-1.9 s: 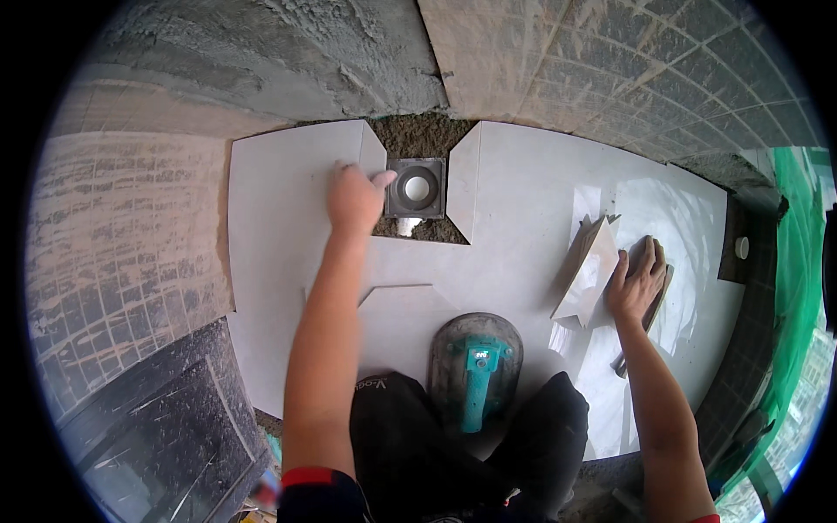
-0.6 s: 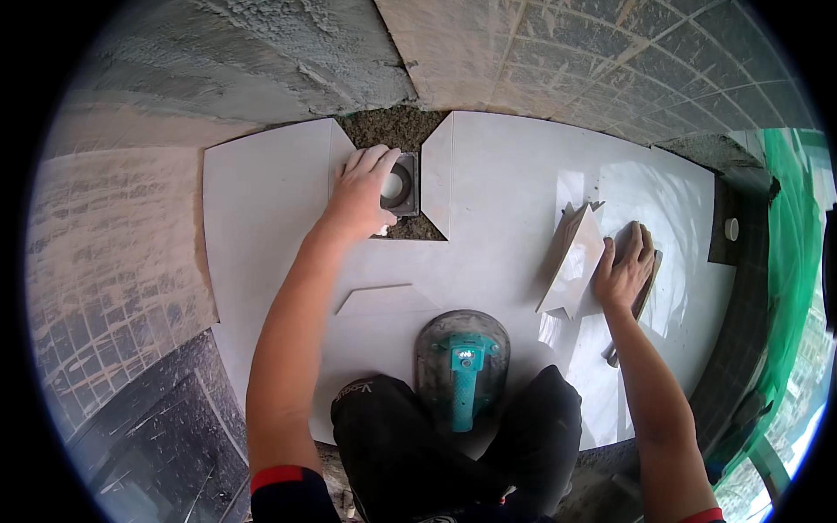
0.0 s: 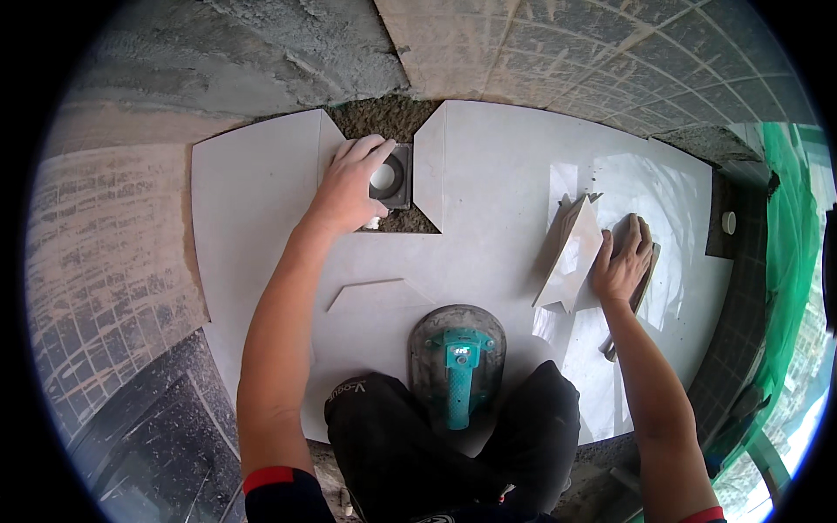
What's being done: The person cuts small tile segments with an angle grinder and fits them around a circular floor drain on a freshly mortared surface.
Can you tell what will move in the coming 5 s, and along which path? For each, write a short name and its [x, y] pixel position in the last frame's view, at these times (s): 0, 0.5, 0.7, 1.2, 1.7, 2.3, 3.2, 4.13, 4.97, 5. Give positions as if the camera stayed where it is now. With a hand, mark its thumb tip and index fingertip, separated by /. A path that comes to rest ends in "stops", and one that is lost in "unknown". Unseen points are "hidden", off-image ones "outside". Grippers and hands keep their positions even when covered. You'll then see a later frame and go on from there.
square metal floor drain: [385, 177] [387, 176] [387, 175] [387, 175] [388, 174] [391, 175] [391, 170] [384, 164] [272, 236] [273, 235]
left hand: [378, 210]/[391, 145] [378, 207]/[393, 146] [380, 206]/[394, 146] [378, 205]/[393, 145] [379, 204]/[391, 144] [384, 209]/[386, 148] [384, 199]/[389, 137] [381, 203]/[388, 129] [280, 260]/[260, 206] [284, 258]/[263, 206]

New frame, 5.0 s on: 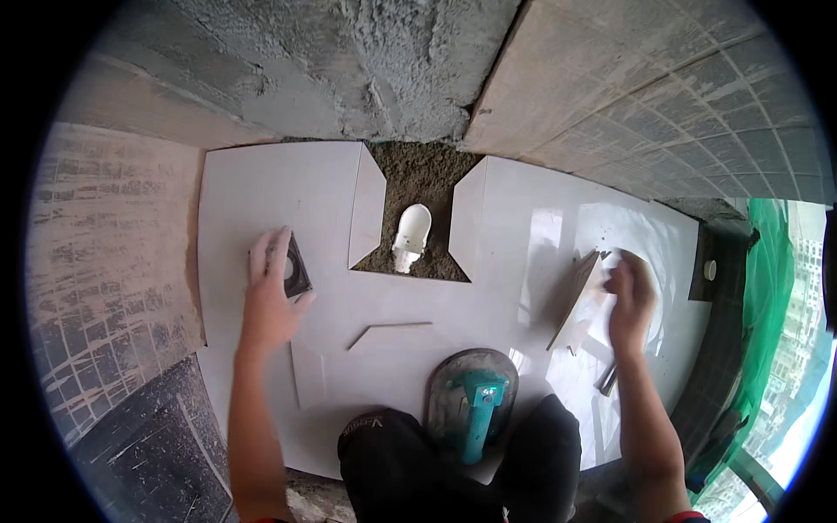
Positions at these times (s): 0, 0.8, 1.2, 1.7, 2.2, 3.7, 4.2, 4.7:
left hand: [303, 291]/[288, 235] [387, 336]/[382, 322] [405, 298]/[401, 287] [397, 255]/[395, 249] [396, 257]/[395, 244] [400, 242]/[401, 249] [399, 241]/[398, 249] [420, 256]/[412, 244]
right hand: [620, 267]/[618, 254] [419, 270]/[416, 258] [430, 218]/[443, 218] [427, 216]/[439, 220] [432, 217]/[435, 215] [431, 216]/[438, 220] [431, 214]/[437, 214] [429, 204]/[432, 204]

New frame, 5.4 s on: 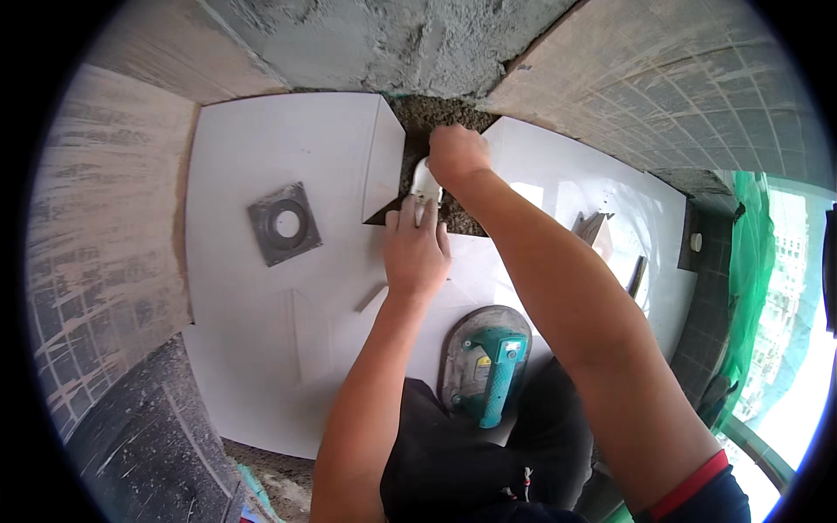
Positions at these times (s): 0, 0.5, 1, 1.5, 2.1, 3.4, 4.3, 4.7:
square metal floor drain: [285, 224] [287, 225] [441, 169] [429, 173] [431, 172] [428, 172] [359, 204] [356, 197]
white plastic drain pipe fitting: [425, 186] [434, 208] [434, 208] [434, 208] [434, 208] [434, 208] [420, 200] [419, 200]
left hand: [436, 226]/[429, 200] [277, 258]/[274, 190] [413, 193]/[453, 129] [404, 196]/[441, 139] [409, 199]/[441, 139] [407, 201]/[439, 138] [351, 242]/[347, 161] [345, 234]/[346, 153]
right hand: [436, 154]/[438, 155] [452, 235]/[473, 235] [521, 306]/[525, 313] [533, 295]/[535, 303] [526, 295]/[528, 301] [518, 300]/[518, 300] [426, 162]/[424, 165] [430, 169]/[425, 164]

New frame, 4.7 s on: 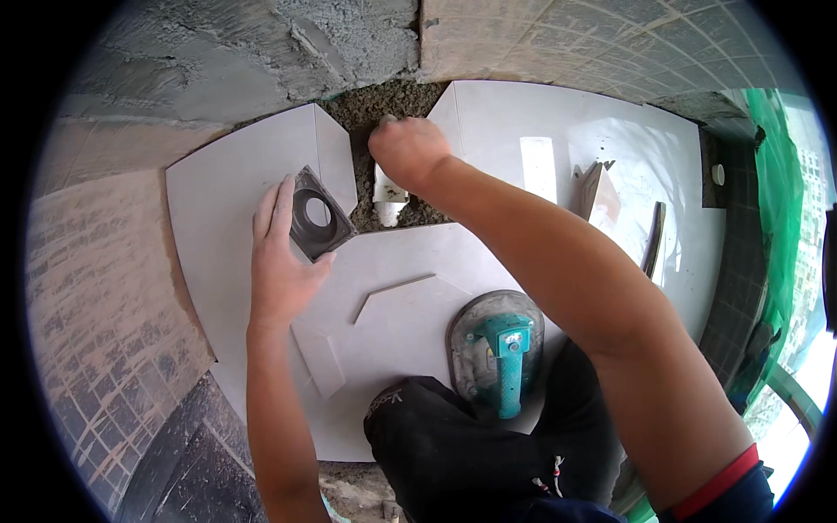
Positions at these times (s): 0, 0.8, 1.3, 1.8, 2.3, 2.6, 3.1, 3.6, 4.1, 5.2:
square metal floor drain: [316, 214] [397, 167] [394, 164] [396, 162] [401, 164] [401, 162] [392, 159] stops
trapezoid white tile piece: [405, 297] [405, 297] [405, 297] [405, 297] [405, 297] [405, 297] [399, 299] [393, 221] [393, 213] [415, 208]
white plastic drain pipe fitting: [390, 195] [394, 212] [394, 212] [394, 212] [394, 212] [394, 212] [394, 212] hidden hidden hidden
left hand: [317, 253]/[289, 177] [375, 193]/[399, 130] [370, 191]/[396, 129] [365, 182]/[390, 126] [371, 181]/[392, 124] [374, 172]/[397, 125] [372, 292]/[360, 254] [366, 238]/[363, 203] [367, 231]/[363, 198] [408, 226]/[404, 191]
right hand: [394, 158]/[389, 153] [499, 204]/[507, 204] [505, 274]/[509, 272] [500, 264]/[502, 259] [425, 197]/[423, 153] [421, 194]/[423, 157] [434, 301]/[428, 266] [426, 237]/[423, 200] [428, 228]/[428, 195] [459, 225]/[467, 216]

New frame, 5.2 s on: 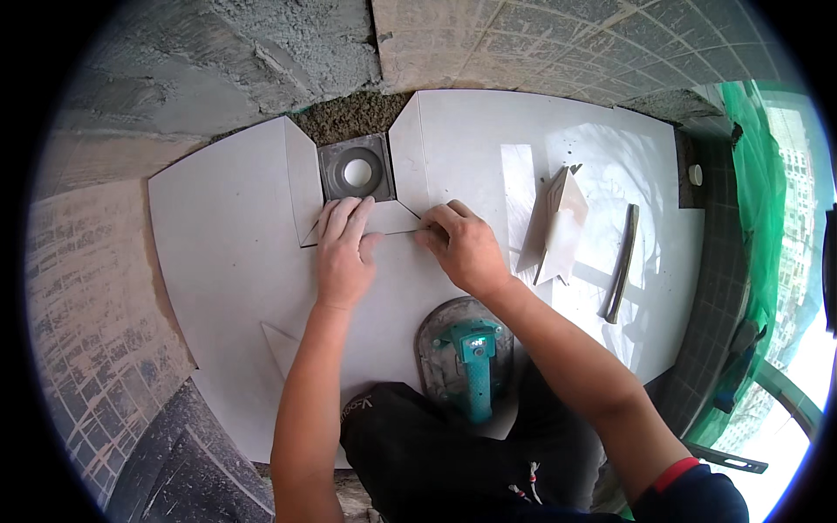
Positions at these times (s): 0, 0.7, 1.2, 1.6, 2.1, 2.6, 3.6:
long metal chisel: [625, 264] [625, 264] [625, 264] [635, 262] [541, 196] [426, 197] [405, 186]
left hand: [373, 237]/[369, 202] [374, 231]/[368, 201] [396, 255]/[368, 207] [400, 250]/[370, 202] [393, 253]/[357, 207] [398, 250]/[359, 204] [395, 246]/[352, 206]
right hand: [423, 234]/[430, 225] [423, 231]/[428, 224] [624, 265]/[640, 262] [625, 261]/[634, 268] [495, 201]/[499, 207] [396, 222]/[404, 206] [386, 205]/[395, 194]

